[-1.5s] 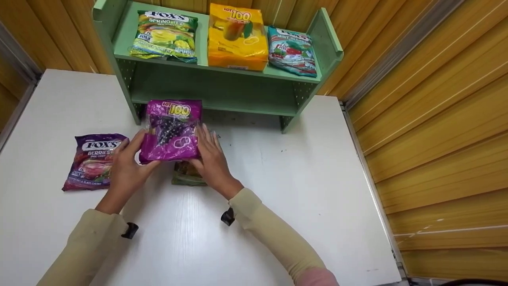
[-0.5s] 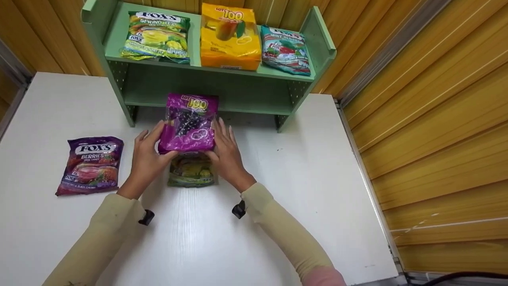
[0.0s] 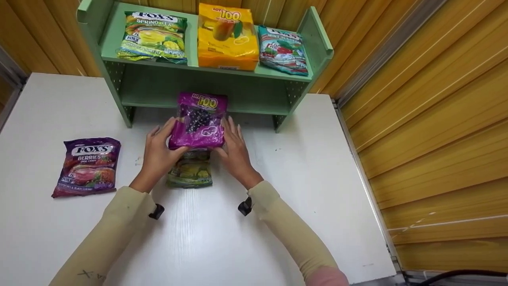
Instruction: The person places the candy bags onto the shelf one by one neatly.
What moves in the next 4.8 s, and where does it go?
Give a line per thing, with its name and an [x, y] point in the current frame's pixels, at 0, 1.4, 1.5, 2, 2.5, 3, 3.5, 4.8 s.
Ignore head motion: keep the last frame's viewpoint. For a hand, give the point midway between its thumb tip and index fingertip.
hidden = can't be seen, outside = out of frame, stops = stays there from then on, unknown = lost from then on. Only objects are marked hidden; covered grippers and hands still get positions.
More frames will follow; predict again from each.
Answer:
magenta Lot 100 candy bag: [198, 122] [208, 111] [209, 110] [210, 106] [210, 105] [212, 103] [213, 99] [212, 94]
left hand: [186, 134] [199, 121] [199, 121] [197, 116] [194, 115] [194, 114] [195, 113] [196, 105]
right hand: [221, 134] [231, 124] [231, 124] [231, 118] [231, 116] [235, 115] [236, 113] [233, 107]

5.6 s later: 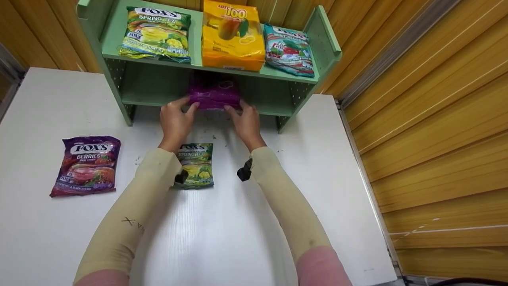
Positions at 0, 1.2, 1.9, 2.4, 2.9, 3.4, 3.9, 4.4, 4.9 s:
left hand: [200, 102] [195, 107] [189, 122] [187, 137] [185, 154] [183, 169] [179, 177] stops
right hand: [234, 104] [240, 107] [235, 124] [222, 143] [216, 164] [211, 174] stops

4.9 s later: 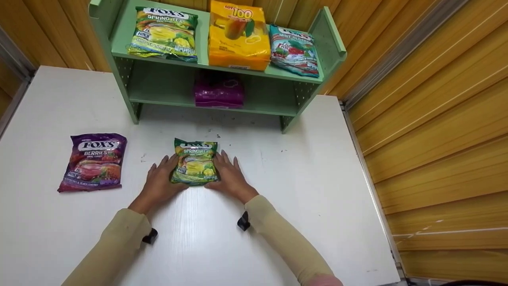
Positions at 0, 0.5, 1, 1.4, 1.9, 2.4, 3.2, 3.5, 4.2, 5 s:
green Fox's Spring Tea candy bag: [194, 161] [194, 160] [198, 157] [203, 154] [210, 151] [219, 148] [235, 143] [241, 141] [253, 139] [263, 131]
left hand: [186, 173] [186, 171] [189, 169] [193, 167] [201, 164] [211, 159] [227, 153] [233, 151] [243, 148] [254, 138]

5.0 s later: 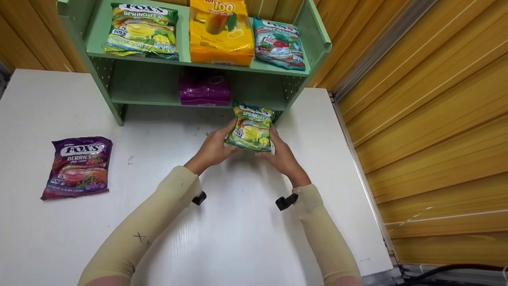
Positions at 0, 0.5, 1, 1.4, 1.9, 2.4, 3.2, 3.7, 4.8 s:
green Fox's Spring Tea candy bag: [251, 127] [253, 121] [256, 115] [256, 112] [256, 109] [257, 106] [255, 101] [255, 96] [256, 93]
left hand: [242, 135] [246, 128] [248, 124] [247, 123] [246, 121] stops
right hand: [268, 140] [269, 132] [271, 128] [273, 127] [276, 124] [276, 122] [274, 119] [274, 116] [275, 114]

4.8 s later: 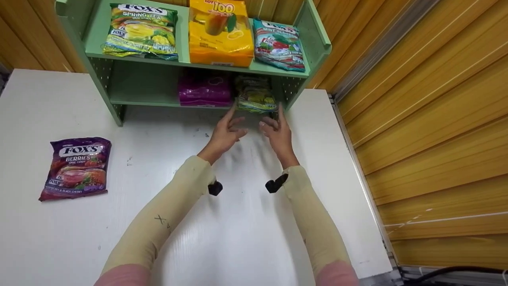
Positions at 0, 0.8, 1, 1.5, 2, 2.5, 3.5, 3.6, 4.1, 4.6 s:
left hand: [245, 119] [244, 130] [240, 133] [224, 138] [209, 142] [195, 146] [161, 155] [158, 156] [141, 159] [119, 161]
right hand: [275, 115] [257, 126] [251, 129] [239, 133] [223, 139] [206, 146] [174, 160] [171, 161] [160, 164] [153, 168]

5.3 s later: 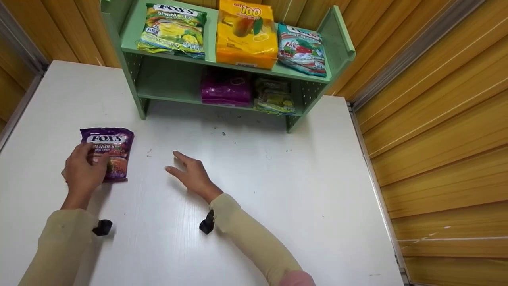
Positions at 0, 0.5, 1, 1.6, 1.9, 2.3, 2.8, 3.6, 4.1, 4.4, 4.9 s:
purple Fox's Berries candy bag: [102, 155] [103, 154] [103, 155] [117, 156] [132, 157] [144, 158] [155, 159] [174, 160] stops
left hand: [101, 150] [94, 153] [95, 154] [109, 155] [123, 155] [136, 158] [147, 160] [167, 161] [159, 170] [163, 176] [163, 174]
right hand: [174, 161] [177, 160] [179, 161] [182, 161] [184, 162] [186, 163] [185, 169] [193, 173] stops

